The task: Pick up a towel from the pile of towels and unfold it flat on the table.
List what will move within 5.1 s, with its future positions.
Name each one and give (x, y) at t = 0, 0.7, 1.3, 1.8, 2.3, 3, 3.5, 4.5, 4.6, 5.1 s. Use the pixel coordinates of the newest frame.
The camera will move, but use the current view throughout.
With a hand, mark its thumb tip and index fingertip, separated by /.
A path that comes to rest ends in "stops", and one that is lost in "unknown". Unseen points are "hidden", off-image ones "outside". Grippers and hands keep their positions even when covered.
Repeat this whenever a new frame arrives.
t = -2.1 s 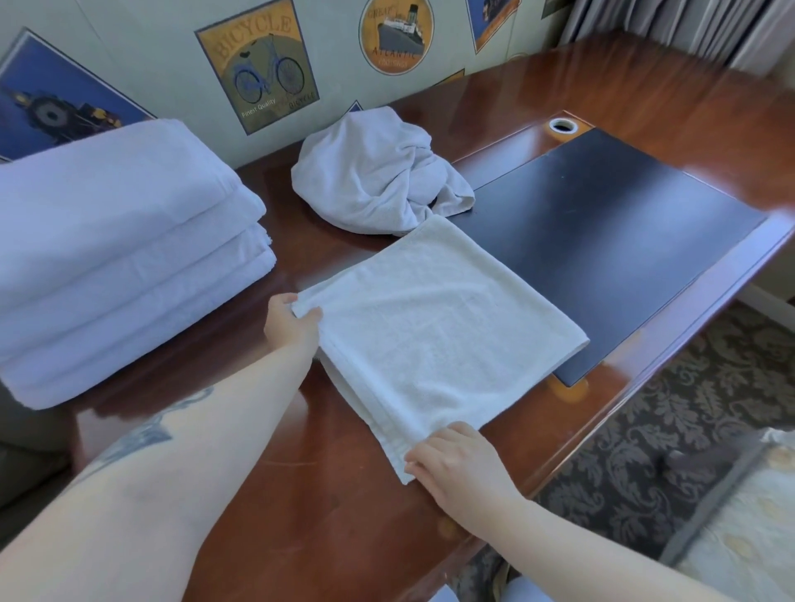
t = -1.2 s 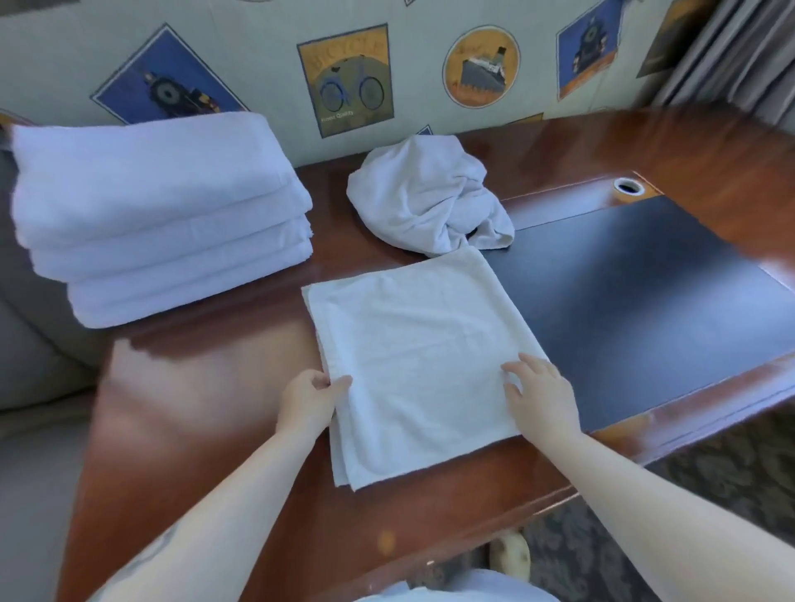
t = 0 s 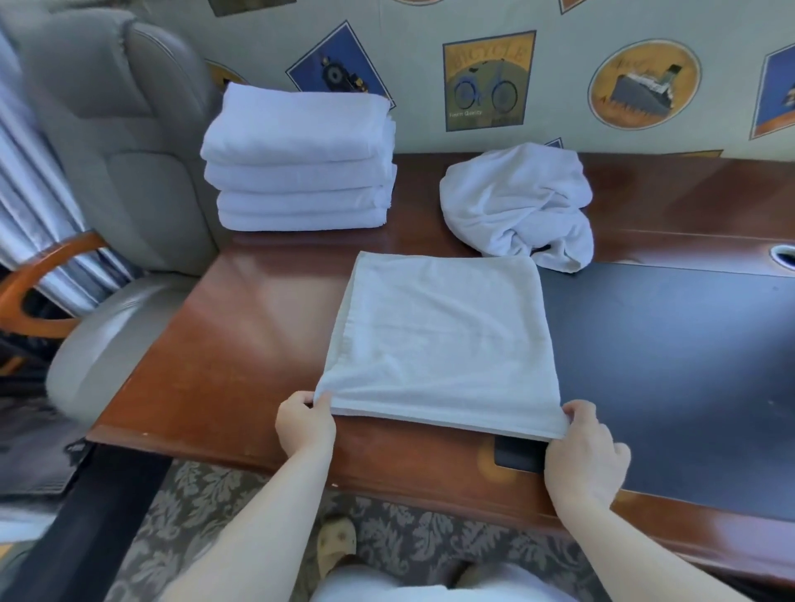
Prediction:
small white towel: (445, 340) (461, 367) (466, 365) (465, 371) (465, 368) (462, 379) (456, 367) (459, 356) (460, 350) (454, 346)
left hand: (320, 391)/(323, 401) (345, 436)/(344, 442) (368, 362)/(362, 376) (353, 360)/(350, 386) (366, 359)/(357, 337) (376, 281)/(371, 283) (367, 267)/(363, 270) (365, 264)/(362, 267) (360, 261)/(359, 261) (415, 316)/(409, 286)
right hand: (577, 448)/(566, 417) (603, 485)/(577, 432) (609, 458)/(602, 434) (597, 476)/(597, 438) (495, 374)/(499, 339) (531, 278)/(535, 276) (530, 276)/(543, 281) (533, 265)/(546, 272) (542, 260)/(544, 250) (507, 331)/(521, 305)

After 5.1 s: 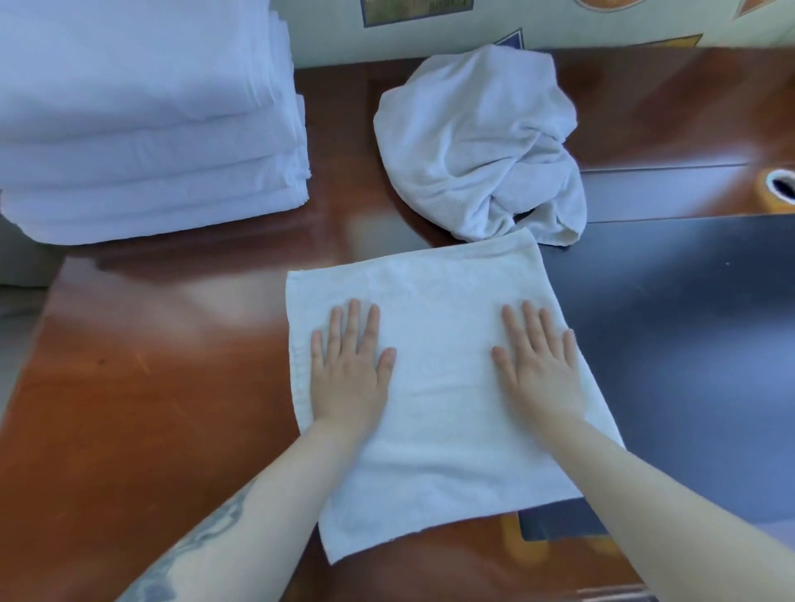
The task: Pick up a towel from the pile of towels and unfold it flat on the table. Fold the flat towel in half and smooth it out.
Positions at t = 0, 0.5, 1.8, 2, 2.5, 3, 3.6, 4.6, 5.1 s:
small white towel: (441, 379) (454, 405) (511, 468) (525, 481) (518, 429) (481, 387) (474, 389) (490, 377) (489, 373)
left hand: (382, 347)/(365, 304) (390, 478)/(347, 432) (459, 597)/(457, 574) outside/(454, 576) (427, 434)/(421, 444) (365, 370)/(351, 354) (359, 365)/(322, 353) (353, 327)/(346, 337) (412, 345)/(400, 304)
right hand: (503, 347)/(514, 306) (589, 473)/(593, 410) (625, 558)/(613, 525) (646, 565)/(634, 530) (623, 411)/(623, 404) (608, 349)/(607, 339) (578, 306)/(591, 317) (611, 320)/(612, 341) (568, 337)/(580, 308)

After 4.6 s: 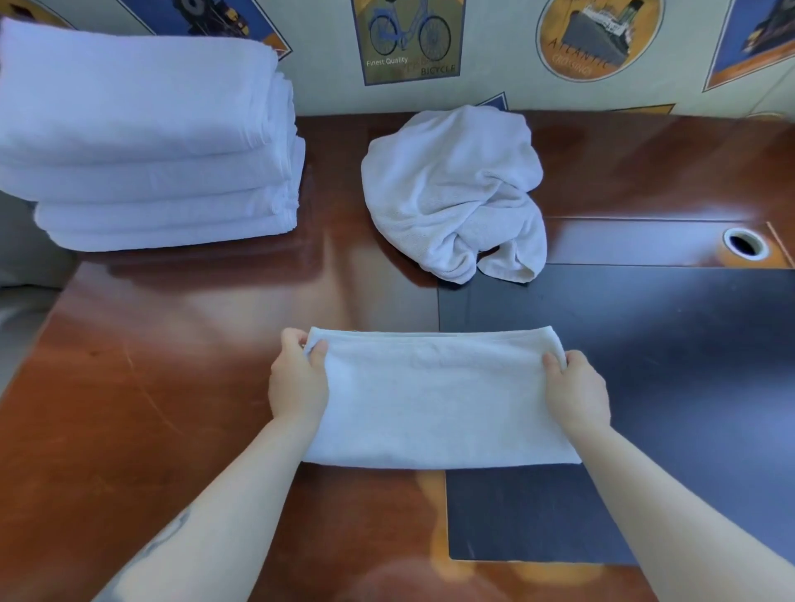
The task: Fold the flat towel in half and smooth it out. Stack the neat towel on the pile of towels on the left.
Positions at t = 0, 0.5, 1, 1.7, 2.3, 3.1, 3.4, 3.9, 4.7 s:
small white towel: (437, 397) (434, 392) (425, 399) (445, 446) (368, 307) outside (123, 75) (116, 71) (116, 71)
left hand: (315, 340)/(308, 348) (366, 361)/(358, 322) (304, 429)/(273, 412) (408, 460)/(418, 474) (259, 321)/(285, 289) outside (60, 106)/(77, 100) outside (100, 66)/(75, 46)
right hand: (555, 353)/(556, 373) (508, 364)/(522, 338) (539, 442)/(576, 419) (503, 464)/(513, 467) (435, 323)/(442, 292) outside (191, 104)/(218, 100) (154, 24)/outside (197, 73)/(227, 48)

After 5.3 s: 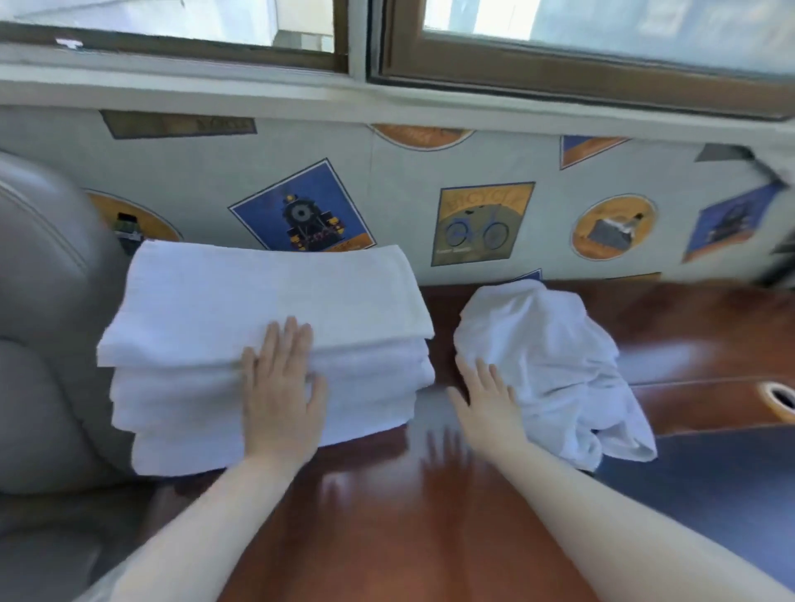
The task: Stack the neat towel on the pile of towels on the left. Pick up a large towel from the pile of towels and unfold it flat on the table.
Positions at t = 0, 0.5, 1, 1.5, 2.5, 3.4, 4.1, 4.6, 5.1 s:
large white towel: (553, 366) (571, 371) (677, 429) outside outside outside outside outside outside
left hand: (315, 375)/(301, 325) (538, 484)/(517, 435) (682, 502)/(642, 486) (724, 545)/(715, 542) outside outside outside outside (773, 496)/(766, 496)
right hand: (455, 386)/(462, 353) (550, 454)/(549, 423) (652, 566)/(660, 575) outside outside outside outside outside outside

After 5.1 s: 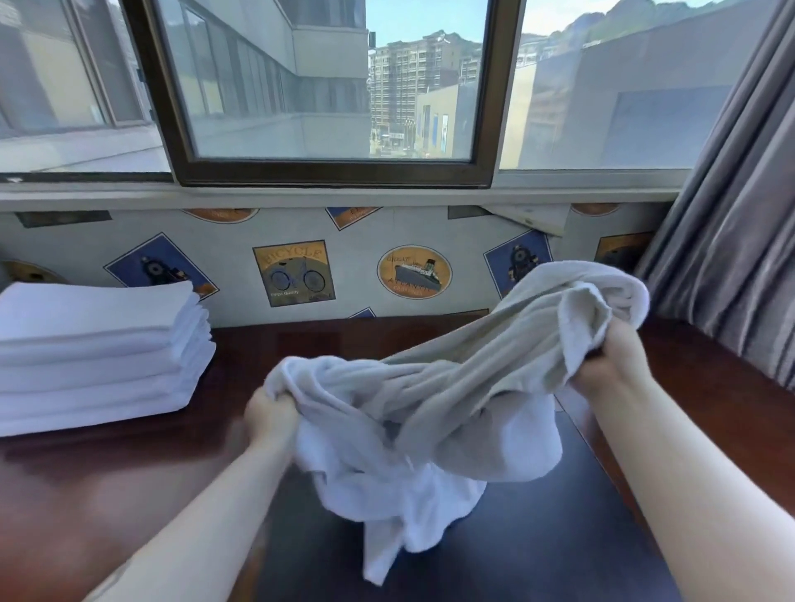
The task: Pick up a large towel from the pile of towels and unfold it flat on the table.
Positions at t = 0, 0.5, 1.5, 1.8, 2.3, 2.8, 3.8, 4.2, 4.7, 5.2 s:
large white towel: (435, 410) (393, 397) (435, 465) (429, 464) (413, 482) (400, 490) (401, 415) (424, 474) (426, 482) (392, 452)
left hand: (282, 398)/(291, 403) (228, 298)/(241, 279) (387, 471)/(366, 430) (405, 500)/(404, 471) (381, 434)/(375, 438) (289, 457)/(286, 449) (338, 483)/(336, 480) (412, 586)/(411, 543) outside (193, 460)/(177, 469)
right hand: (586, 300)/(559, 294) (586, 350)/(591, 354) (589, 518)/(595, 522) (440, 524)/(432, 492) (456, 457)/(457, 468) (410, 455)/(413, 454) (387, 473)/(388, 476) (478, 524)/(482, 526) outside/(337, 577) (360, 440)/(340, 421)

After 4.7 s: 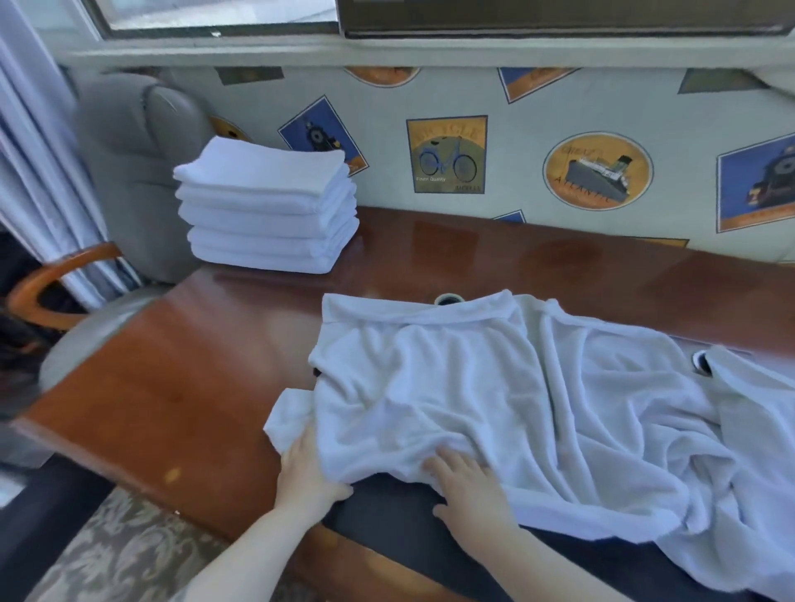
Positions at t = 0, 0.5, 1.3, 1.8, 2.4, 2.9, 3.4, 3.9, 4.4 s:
large white towel: (540, 416) (511, 374) (525, 398) (522, 425) (487, 414) (476, 394) (468, 368) (464, 369) (533, 388)
left hand: (351, 480)/(338, 442) (323, 319)/(310, 323) (323, 361)/(317, 369) unknown
right hand: (440, 499)/(427, 460) (478, 350)/(461, 324) (464, 452)/(466, 447) (509, 544)/(481, 556) (413, 390)/(405, 373) (368, 349)/(377, 316) (376, 310)/(389, 285) (274, 436)/(293, 363) (385, 377)/(380, 369)

